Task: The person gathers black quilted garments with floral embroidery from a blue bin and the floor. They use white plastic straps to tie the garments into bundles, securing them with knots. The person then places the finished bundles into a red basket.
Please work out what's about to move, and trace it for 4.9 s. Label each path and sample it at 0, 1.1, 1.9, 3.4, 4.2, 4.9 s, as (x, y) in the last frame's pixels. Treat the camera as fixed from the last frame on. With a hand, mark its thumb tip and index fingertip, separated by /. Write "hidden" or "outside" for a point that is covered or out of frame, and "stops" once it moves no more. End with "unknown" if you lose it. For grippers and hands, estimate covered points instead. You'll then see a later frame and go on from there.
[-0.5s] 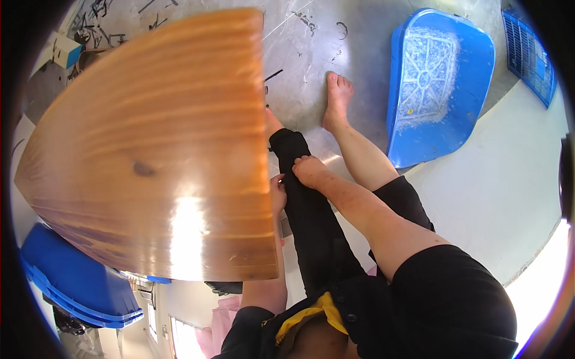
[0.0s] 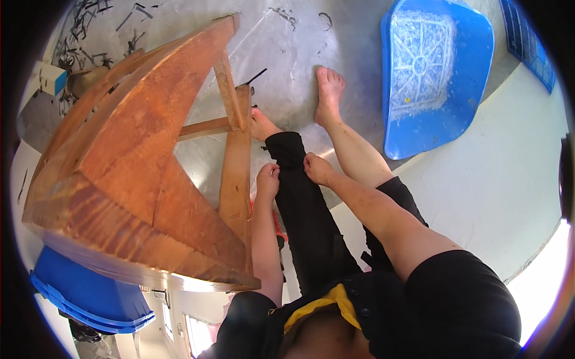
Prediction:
wooden stool with plank seat: (135, 184) (135, 184) (123, 186) (86, 355) stops
left hand: (273, 168)/(272, 165) (246, 282)/(249, 282) (121, 254)/(124, 256) (71, 172)/(84, 203) (50, 175)/(84, 192) (53, 182)/(87, 198)
right hand: (304, 165)/(306, 163) (340, 283)/(348, 270) (152, 171)/(174, 94) unknown

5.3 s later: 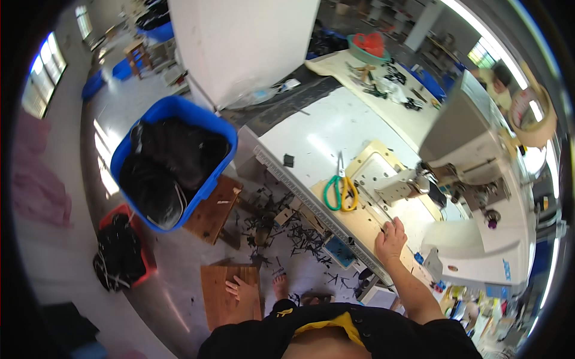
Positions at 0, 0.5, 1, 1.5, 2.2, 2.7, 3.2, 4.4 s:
left hand: (255, 283)/(235, 277) (260, 254)/(244, 243) (297, 241)/(293, 222) (299, 270)/(297, 253) (316, 266)/(314, 252) (314, 264)/(313, 251) (310, 264)/(308, 252) (395, 338)/(398, 333)
right hand: (384, 235)/(389, 224) (379, 236)/(386, 227) (375, 233)/(381, 223) (375, 256)/(378, 245) (371, 291)/(362, 288) (370, 294)/(364, 289) (364, 286)/(359, 281) outside

